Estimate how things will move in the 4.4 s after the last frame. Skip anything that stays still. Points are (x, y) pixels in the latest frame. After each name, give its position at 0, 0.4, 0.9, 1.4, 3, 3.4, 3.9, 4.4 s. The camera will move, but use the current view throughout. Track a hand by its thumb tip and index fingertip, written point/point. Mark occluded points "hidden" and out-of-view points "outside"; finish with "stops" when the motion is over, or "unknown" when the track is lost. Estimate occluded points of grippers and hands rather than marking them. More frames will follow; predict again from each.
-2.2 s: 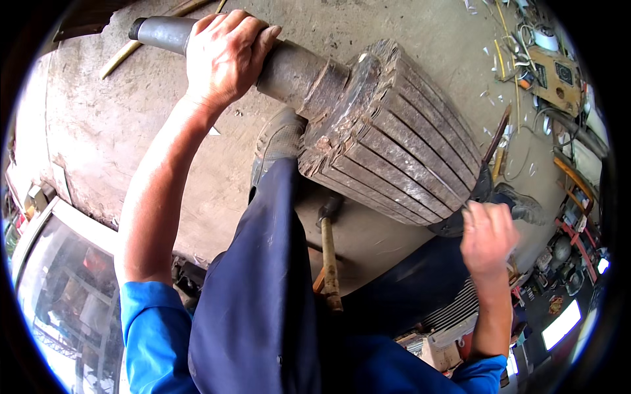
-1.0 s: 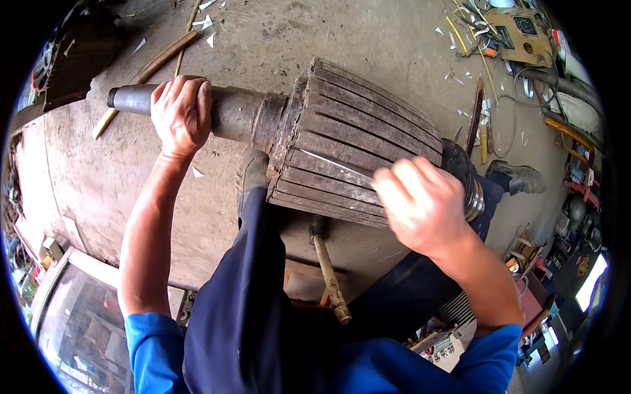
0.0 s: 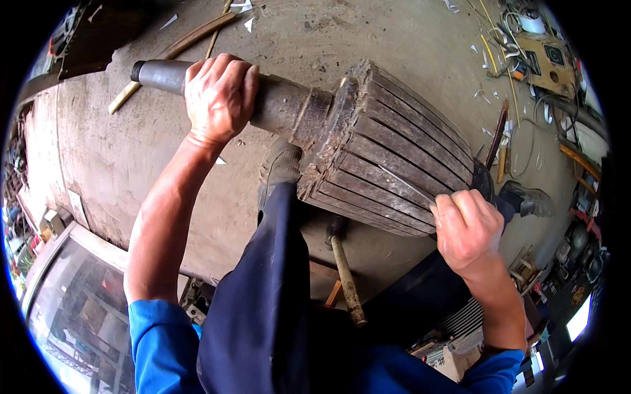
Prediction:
large slotted metal rotor with shaft: (375, 148) (370, 151) (373, 149) (377, 151) (381, 164) stops
long thin steel blade: (409, 185) (424, 192) (406, 190) (360, 167) (339, 157) (335, 166) (324, 149) (332, 172)
ball-peen hammer with wooden handle: (341, 261) (341, 261) (341, 261) (341, 261) (350, 273) (394, 277) (391, 233) (389, 270)
left hand: (256, 69)/(249, 71) (275, 69)/(256, 80) (270, 73)/(257, 78) (258, 71)/(251, 70) (279, 131)/(302, 123) (282, 138)/(296, 130) (291, 142)/(291, 136) (274, 148)/(288, 139)
right hand: (437, 212)/(440, 203) (450, 221)/(453, 214) (429, 219)/(430, 209) (401, 201)/(399, 187) (353, 298)/(355, 272) (372, 295)/(390, 261) (365, 252)/(385, 225) (365, 286)/(387, 260)

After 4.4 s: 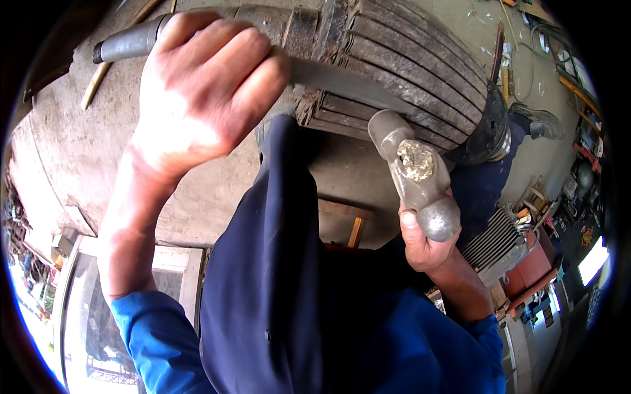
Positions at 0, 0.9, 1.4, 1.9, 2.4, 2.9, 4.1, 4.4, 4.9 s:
long thin steel blade: (335, 81) (335, 67) (334, 67) (330, 62) (323, 57) (326, 55) (332, 73) (341, 67) (335, 55)
ball-peen hammer with wooden handle: (418, 192) (431, 165) (423, 196) (425, 202) (420, 179) (434, 167) (445, 159) (492, 147) (488, 124)
left hand: (261, 69)/(276, 51) (283, 54)/(274, 59) (258, 58)/(266, 42) (269, 57)/(267, 48) (274, 54)/(264, 53) (262, 46)/(267, 41) (260, 72)/(251, 58) (283, 62)/(251, 50) (287, 49)/(259, 42)
right hand: (393, 215)/(412, 182) (409, 179)/(405, 148) (384, 222)/(416, 188) (393, 199)/(408, 163) (385, 181)/(411, 127) (407, 173)/(404, 159) (424, 192)/(426, 182) (448, 181)/(448, 162) (441, 157)/(441, 137)

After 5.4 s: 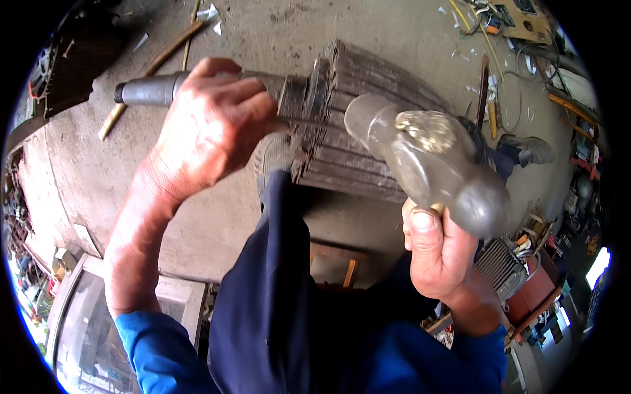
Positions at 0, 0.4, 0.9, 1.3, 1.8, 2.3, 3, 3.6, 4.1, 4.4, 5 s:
ball-peen hammer with wooden handle: (429, 182) (386, 178) (370, 227) (372, 248) (382, 206) (389, 190) (395, 223) (415, 203) (397, 191) (395, 184) (406, 188)
left hand: (278, 123)/(261, 119) (270, 123)/(253, 124) (259, 127)/(267, 109) (262, 119)/(270, 105) (264, 122)/(269, 113) (260, 121)/(262, 119) (268, 123)/(271, 112) (268, 125)/(279, 107) (274, 117)/(278, 108) (270, 128)/(273, 123) (259, 117)/(252, 121)
right hand: (392, 212)/(398, 192) (370, 212)/(380, 189) (364, 246)/(372, 223) (357, 264)/(374, 230) (366, 237)/(375, 213) (379, 205)/(371, 201) (384, 240)/(382, 246) (387, 214)/(374, 201) (389, 207)/(376, 199) (382, 221)/(385, 197) (391, 209)/(387, 192)

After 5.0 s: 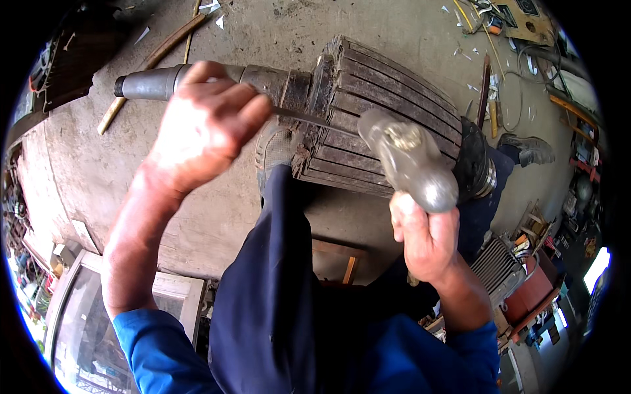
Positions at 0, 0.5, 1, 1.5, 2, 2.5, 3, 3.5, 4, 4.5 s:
long thin steel blade: (315, 121) (322, 119) (325, 123) (319, 120) (308, 111) (337, 121) (309, 110) (322, 115) (310, 108) (317, 110)
ball-peen hammer with wooden handle: (409, 179) (416, 201) (416, 203) (413, 162) (396, 164) (444, 169) (396, 156) (440, 162) (418, 152) (426, 154)
left hand: (260, 105)/(252, 109) (258, 115)/(259, 102) (262, 116)/(258, 107) (284, 117)/(260, 111) (280, 114)/(266, 107) (287, 117)/(271, 109) (280, 111)/(268, 106) (277, 111)/(261, 104) (279, 106)/(262, 101) (278, 111)/(263, 104)
right hand: (394, 200)/(390, 183) (400, 222)/(402, 203) (404, 221)/(402, 208) (406, 181)/(391, 167) (386, 190)/(383, 163) (450, 190)/(424, 155) (388, 179)/(381, 153) (441, 183)/(415, 145) (402, 183)/(390, 151) (403, 181)/(395, 155)

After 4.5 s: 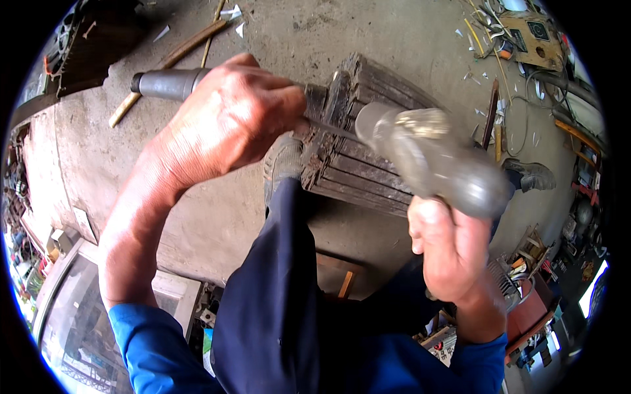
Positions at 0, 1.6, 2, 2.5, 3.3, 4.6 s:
ball-peen hammer with wooden handle: (432, 179) (404, 223) (435, 204) (441, 198) (425, 173) (407, 227)
left hand: (297, 126)/(283, 118) (287, 128)/(282, 126) (288, 132)/(285, 123) (289, 127)/(279, 116) (295, 129)/(285, 118) (271, 126)/(271, 113)
right hand: (408, 202)/(403, 178) (385, 232)/(387, 215) (427, 232)/(419, 201) (431, 223)/(423, 190) (411, 204)/(406, 177) (387, 258)/(399, 227)

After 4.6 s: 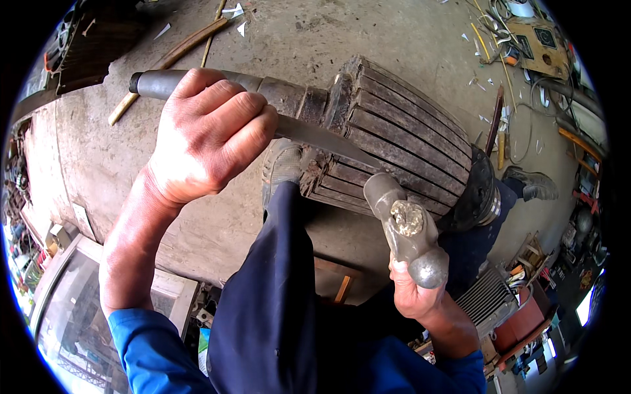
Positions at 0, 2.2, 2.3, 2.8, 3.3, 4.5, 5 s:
long thin steel blade: (320, 139) (348, 147) (336, 136) (242, 98) (305, 231) (430, 186) (420, 193)
ball-peen hammer with wooden handle: (406, 236) (418, 262) (409, 200) (371, 258) (331, 256) stops
left hand: (268, 131)/(268, 118) (295, 140)/(299, 126) (287, 138)/(284, 136) (216, 108)/(204, 114) (265, 236)/(264, 222) (248, 71)/(235, 71) (250, 75)/(233, 82)
right hand: (385, 267)/(399, 236) (374, 273)/(404, 230) (384, 252)/(403, 212) (372, 269)/(380, 246) (353, 267)/(363, 245) (453, 205)/(453, 194) (443, 212)/(443, 200)

